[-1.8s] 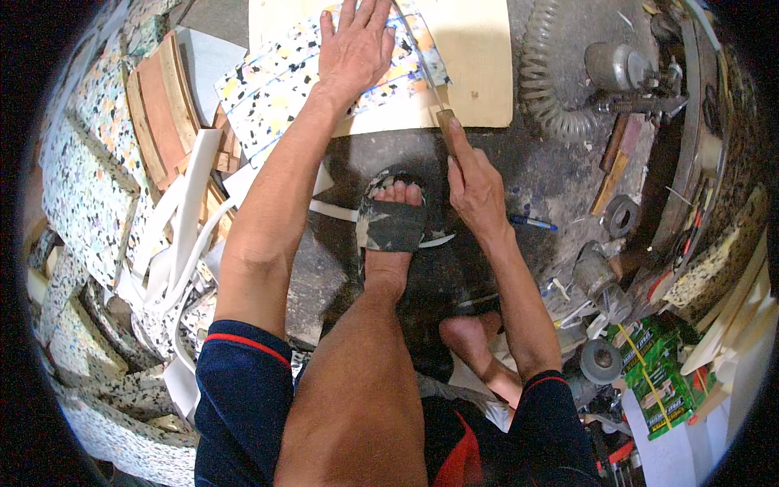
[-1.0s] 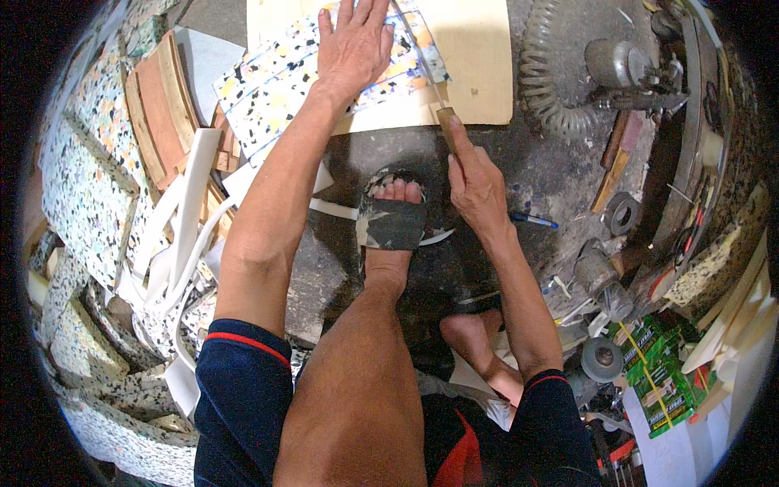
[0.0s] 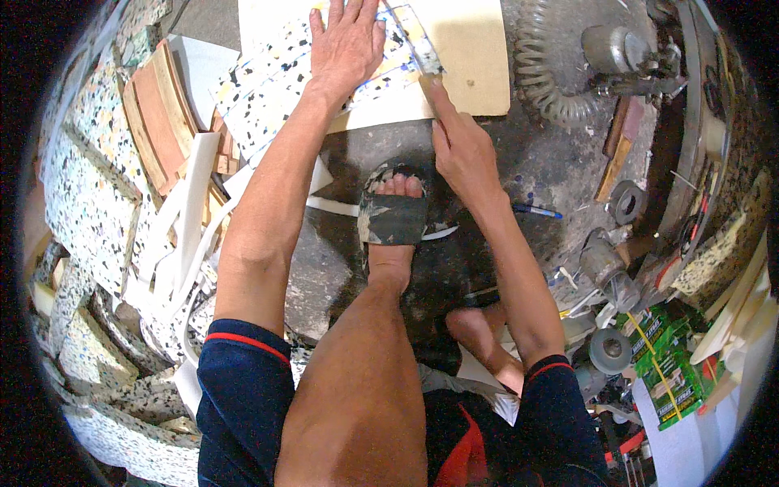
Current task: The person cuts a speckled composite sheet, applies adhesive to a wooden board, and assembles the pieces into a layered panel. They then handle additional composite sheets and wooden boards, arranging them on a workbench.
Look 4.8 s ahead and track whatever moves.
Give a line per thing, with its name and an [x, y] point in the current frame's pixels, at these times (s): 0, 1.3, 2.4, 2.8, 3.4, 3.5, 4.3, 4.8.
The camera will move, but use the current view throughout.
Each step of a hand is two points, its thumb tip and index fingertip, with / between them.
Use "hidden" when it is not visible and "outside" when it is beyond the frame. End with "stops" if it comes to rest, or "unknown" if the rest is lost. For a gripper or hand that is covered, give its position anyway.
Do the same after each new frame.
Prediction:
speckled foam sheet with blue lines: hidden hidden [319, 70] [320, 62] [326, 54] [322, 58] [356, 43] [356, 44]
long knife with wooden handle: [413, 49] [406, 38] [440, 114] [408, 50] [436, 99] [417, 64] [455, 57] [411, 22]
right hand: [438, 124]/[436, 80] [435, 118]/[431, 74] [462, 188]/[465, 152] [433, 128]/[433, 85] [459, 185]/[463, 145] [445, 151]/[449, 110] [465, 166]/[479, 121] [433, 114]/[436, 66]

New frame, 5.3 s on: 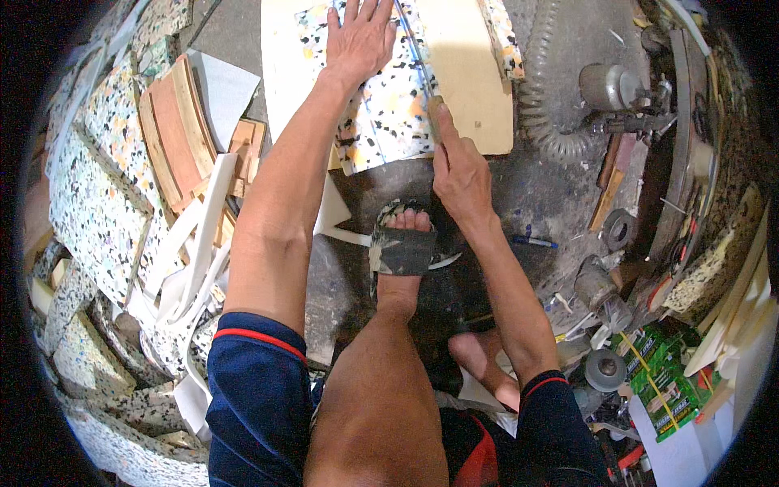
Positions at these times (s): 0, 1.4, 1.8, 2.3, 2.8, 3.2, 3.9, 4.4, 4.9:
long knife with wooden handle: [424, 66] [414, 46] [420, 53] [431, 72] [446, 106] [446, 115] [458, 158] [452, 138] [464, 210]
left hand: [390, 24]/outside [390, 22]/outside [390, 22]/outside [395, 37]/[391, 5] [400, 59]/[393, 25] [400, 58]/[393, 24] [410, 94]/[403, 57] [409, 94]/[402, 57] [406, 95]/[391, 58]
right hand: [440, 148]/[444, 105] [430, 107]/[428, 66] [433, 120]/[433, 81] [439, 149]/[439, 107] [449, 186]/[451, 143] [448, 193]/[450, 152] [453, 228]/[459, 192] [444, 210]/[449, 173] [464, 284]/[473, 258]

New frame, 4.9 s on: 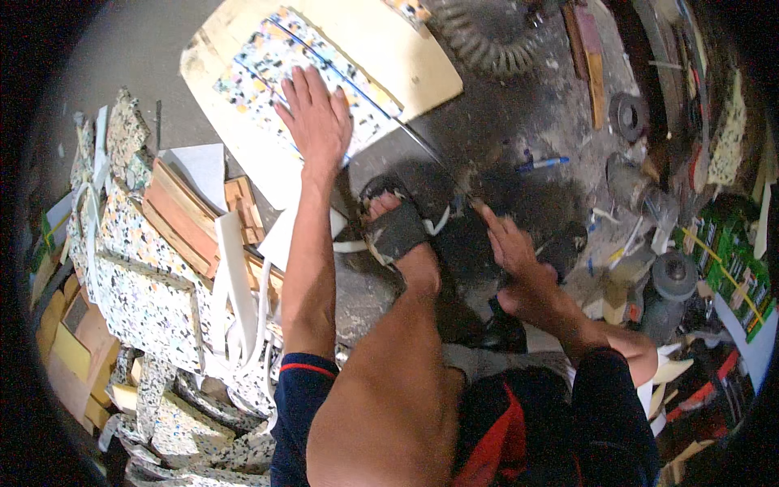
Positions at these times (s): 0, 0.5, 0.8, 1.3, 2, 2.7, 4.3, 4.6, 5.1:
speckled foam sheet with blue lines: [304, 88] [303, 93] [289, 96] [289, 96] [308, 91] [337, 121] [360, 122] stops
long knife with wooden handle: [443, 166] [479, 149] [472, 155] [483, 174] stops
short speckled foam strip: [411, 10] [411, 10] [411, 10] [355, 21] hidden hidden hidden hidden hidden
long speckled foam strip: [343, 61] [353, 63] [368, 79] [316, 154] hidden hidden hidden hidden hidden
curved reddish-brown wooden board: [183, 213] [183, 213] [183, 213] [183, 213] [183, 213] [185, 222] [305, 58] outside hidden
metal spray gun with coiled hose: outside outside outside outside outside outside [564, 16] outside hidden
left hand: [340, 92]/[311, 69] [342, 75]/[351, 55] [328, 80]/[324, 51] [295, 114]/[292, 102] [232, 288]/[210, 289] [249, 243]/[216, 243] [266, 109]/[270, 99] outside unknown
right hand: [492, 235]/[487, 207] [500, 228]/[513, 201] [493, 197]/[508, 170] [399, 37]/[394, 17] [373, 121]/[398, 92] [408, 152]/[411, 135] [595, 6]/[589, 13] outside unknown

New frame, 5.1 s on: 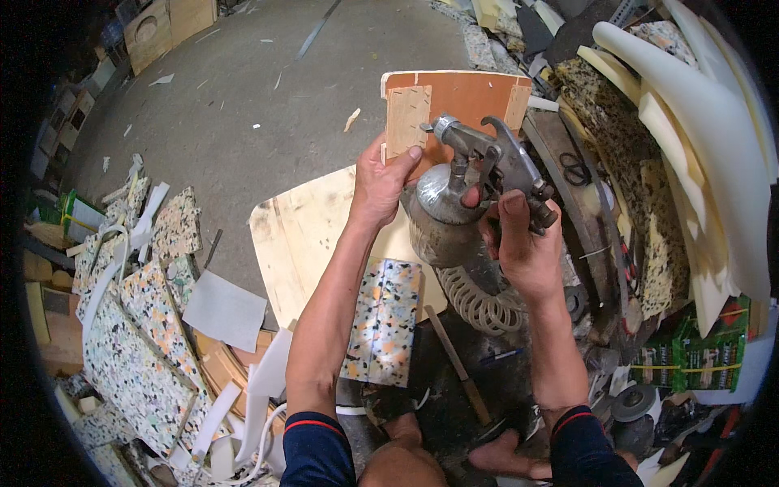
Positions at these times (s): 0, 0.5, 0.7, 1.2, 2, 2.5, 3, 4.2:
curved reddish-brown wooden board: [453, 112] [442, 117] [430, 121] [400, 124] [379, 118] [386, 118] [391, 128] [351, 190]
metal spray gun with coiled hose: [469, 183] [459, 189] [464, 188] [496, 178] [499, 210] [480, 231] [496, 213] [488, 257]
left hand: [416, 147]/[413, 127] [406, 152]/[402, 129] [396, 151]/[391, 130] [362, 165]/[357, 145] [336, 167]/[329, 146] [352, 162]/[343, 144] [359, 174]/[356, 157] [327, 231]/[316, 212]
right hand: [502, 186]/[479, 203] [504, 183]/[473, 184] [508, 177]/[481, 179] [544, 150]/[512, 161] [557, 172]/[523, 184] [516, 219]/[487, 221] [528, 188]/[511, 193] [514, 239]/[499, 254]

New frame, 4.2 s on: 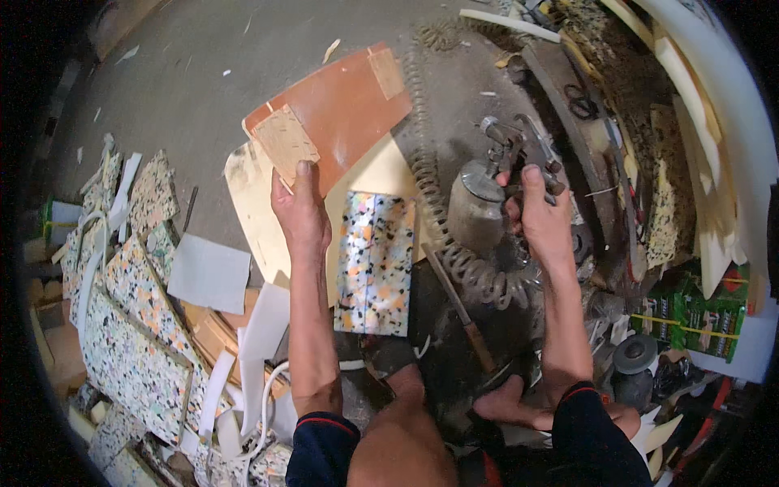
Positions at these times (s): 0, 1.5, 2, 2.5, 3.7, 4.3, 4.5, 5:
curved reddish-brown wooden board: [331, 114] [369, 187] [301, 148] [248, 103] [238, 86] [244, 93] [245, 95] [248, 100]
metal spray gun with coiled hose: [497, 183] [483, 231] [478, 214] [446, 217] [451, 148] [453, 153] [455, 159] [473, 184]
left hand: [305, 162]/[292, 143] [330, 185]/[343, 178] [286, 177]/[295, 153] [278, 165]/[260, 130] [275, 171]/[246, 126] [279, 179]/[255, 128] stops
right hand: [526, 162]/[507, 180] [511, 219]/[496, 217] [494, 223]/[485, 231] [469, 217]/[462, 220] [478, 107]/[453, 133] [482, 114]/[457, 135] [499, 130]/[462, 144] [510, 170]/[486, 184]

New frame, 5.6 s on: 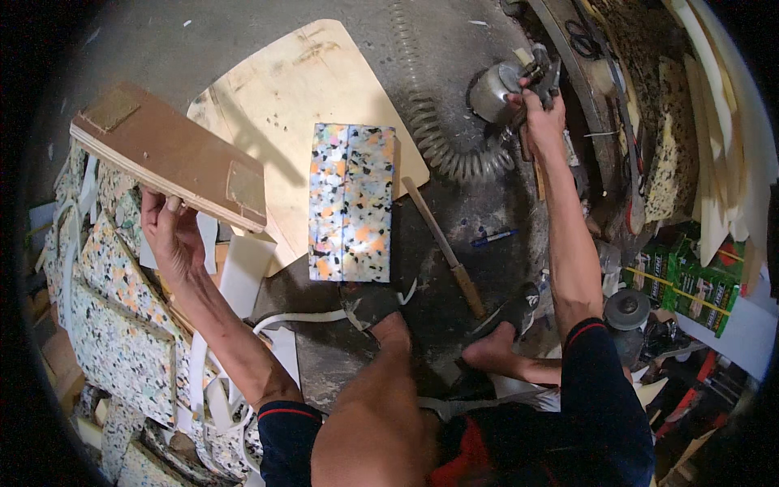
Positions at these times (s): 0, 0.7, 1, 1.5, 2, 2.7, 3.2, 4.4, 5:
speckled foam sheet with blue lines: [352, 202] [342, 206] [312, 173] [314, 141] [314, 141] [309, 154] [333, 165] [282, 165] [286, 169]
curved reddish-brown wooden board: [170, 153] [192, 208] [206, 211] [257, 155] [291, 128] [362, 144] [409, 147] [332, 162] [332, 163]
metal spray gun with coiled hose: [514, 90] [496, 90] stops
left hand: [169, 191]/[163, 165] [193, 233]/[193, 219] [209, 231]/[204, 224] [311, 170]/[293, 184] [339, 128]/[322, 140] [288, 163]/[277, 168] [315, 187]/[306, 194] [278, 168]/[276, 158] [278, 166]/[275, 157]
right hand: [525, 88]/[528, 80] [400, 241]/[415, 215] [371, 185]/[380, 154] [328, 221]/[326, 197] [349, 174]/[349, 141] [410, 150]/[421, 139] [438, 191]/[432, 181] [382, 170]/[391, 152] [376, 168]/[388, 150]

